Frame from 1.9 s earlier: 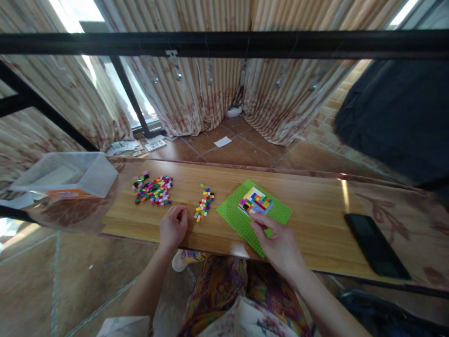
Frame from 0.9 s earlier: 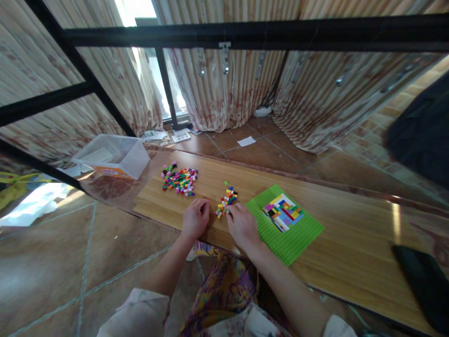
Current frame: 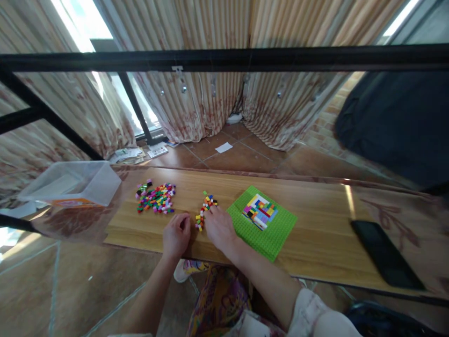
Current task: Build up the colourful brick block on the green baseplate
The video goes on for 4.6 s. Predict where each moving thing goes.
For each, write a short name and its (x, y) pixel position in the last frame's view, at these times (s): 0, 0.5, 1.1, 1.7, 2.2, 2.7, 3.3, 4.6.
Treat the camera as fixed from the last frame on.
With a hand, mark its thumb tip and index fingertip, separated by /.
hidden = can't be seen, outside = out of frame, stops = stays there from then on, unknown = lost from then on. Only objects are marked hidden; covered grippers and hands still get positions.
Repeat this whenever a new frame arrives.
small light green brick: hidden hidden (240, 222) (285, 216) (281, 210) (277, 209) (273, 206) (277, 205)
right hand: (208, 219)/(205, 219) (207, 216)/(205, 215) (243, 223)/(237, 224) (288, 217)/(283, 217) (281, 211)/(277, 213) (277, 209)/(275, 213) (274, 208)/(273, 206) (282, 206)/(274, 210)

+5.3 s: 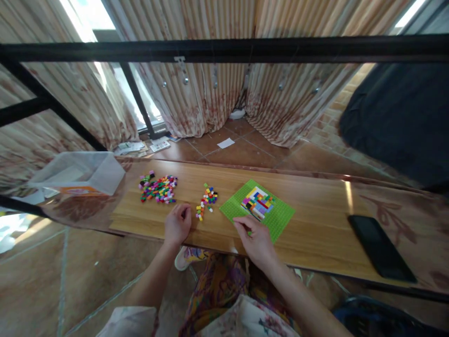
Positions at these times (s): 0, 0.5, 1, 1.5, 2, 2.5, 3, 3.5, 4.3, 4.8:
small green brick: hidden (212, 210) (214, 216) (220, 215) (242, 212) (270, 210) (274, 199) (274, 197) (269, 197) (267, 196)
right hand: (237, 224)/(230, 223) (211, 213)/(211, 212) (218, 217)/(215, 219) (219, 223)/(217, 228) (221, 225)/(219, 230) (274, 211)/(267, 210) (279, 201)/(270, 200) (278, 200)/(273, 197) (272, 199)/(268, 198) (268, 196)/(264, 197)

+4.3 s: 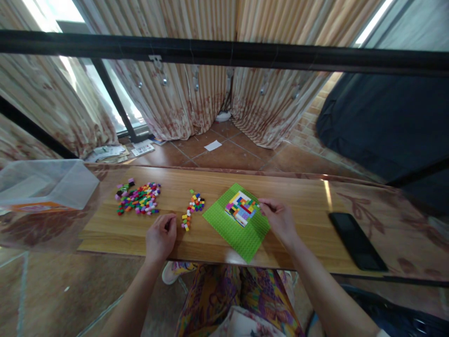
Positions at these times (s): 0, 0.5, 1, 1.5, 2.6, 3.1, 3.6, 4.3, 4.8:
small yellow brick: hidden hidden hidden hidden hidden (185, 217) (200, 216) (258, 198) (257, 197)
right hand: (260, 203)/(256, 202) (255, 200)/(252, 202) (258, 200)/(255, 202) (237, 223)/(258, 193) (193, 230)/(189, 223) (185, 219)/(184, 222) (200, 218)/(196, 219) (255, 200)/(254, 199) (252, 199)/(253, 196)

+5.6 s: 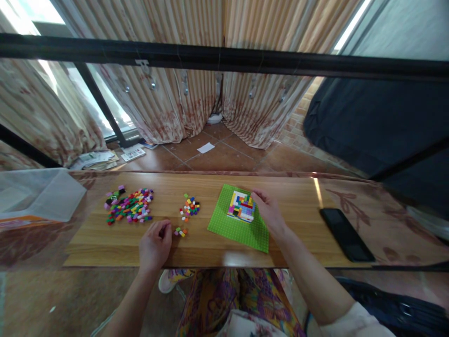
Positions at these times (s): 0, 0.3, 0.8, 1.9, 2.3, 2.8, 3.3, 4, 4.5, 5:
right hand: (252, 194)/(250, 191) (250, 196)/(245, 196) (248, 195)/(244, 196) (259, 196)/(256, 194) (204, 233)/(199, 231) (182, 236)/(182, 233) (202, 211)/(196, 208) (195, 217)/(192, 214) (192, 219)/(185, 215) (192, 219)/(190, 218)

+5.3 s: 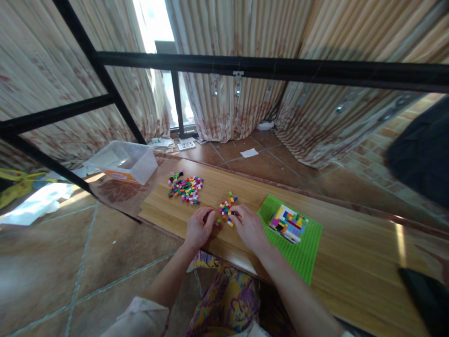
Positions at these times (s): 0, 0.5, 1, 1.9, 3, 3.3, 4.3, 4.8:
small black brick: (231, 213) (244, 238) (294, 268) (314, 222) (314, 219) (319, 222) stops
small yellow brick: hidden hidden (260, 265) (237, 247) (240, 248) (255, 258) (283, 261) (285, 267)
small orange brick: hidden hidden (260, 261) (237, 244) (240, 245) (255, 255) (285, 262) (283, 262)
left hand: (213, 213)/(215, 213) (240, 238)/(240, 237) (264, 264)/(259, 263) (242, 248)/(233, 243) (244, 249)/(236, 244) (259, 257)/(251, 252) (287, 267)/(283, 258) (287, 266)/(281, 262)
right hand: (231, 216)/(227, 214) (240, 242)/(237, 238) (289, 270)/(281, 260) (308, 224)/(304, 221) (311, 222)/(312, 214) (298, 250)/(292, 245) (283, 267)/(280, 263) (289, 271)/(285, 269)

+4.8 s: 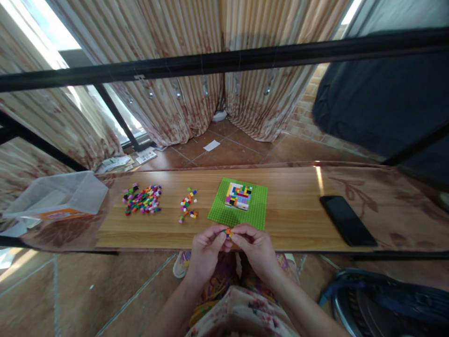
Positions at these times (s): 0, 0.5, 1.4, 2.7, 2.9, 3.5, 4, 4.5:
small yellow brick: (230, 234) (243, 229) (242, 188) (244, 188) (244, 189) (245, 188) (245, 187) hidden
small orange brick: (228, 231) (209, 223) (203, 214) (203, 215) (203, 215) (203, 215) (202, 214) (223, 217)
left hand: (229, 233)/(230, 231) (210, 225)/(208, 223) (201, 217)/(203, 214) (200, 217)/(204, 214) (200, 217)/(204, 214) (200, 217)/(204, 214) (201, 218)/(204, 215) (221, 221)/(223, 214)
right hand: (231, 235)/(231, 236) (245, 228)/(246, 227) (245, 187)/(241, 192) (244, 189)/(238, 187) (245, 190)/(239, 187) (242, 188)/(243, 186) (245, 187)/(245, 186) (230, 224)/(229, 218)

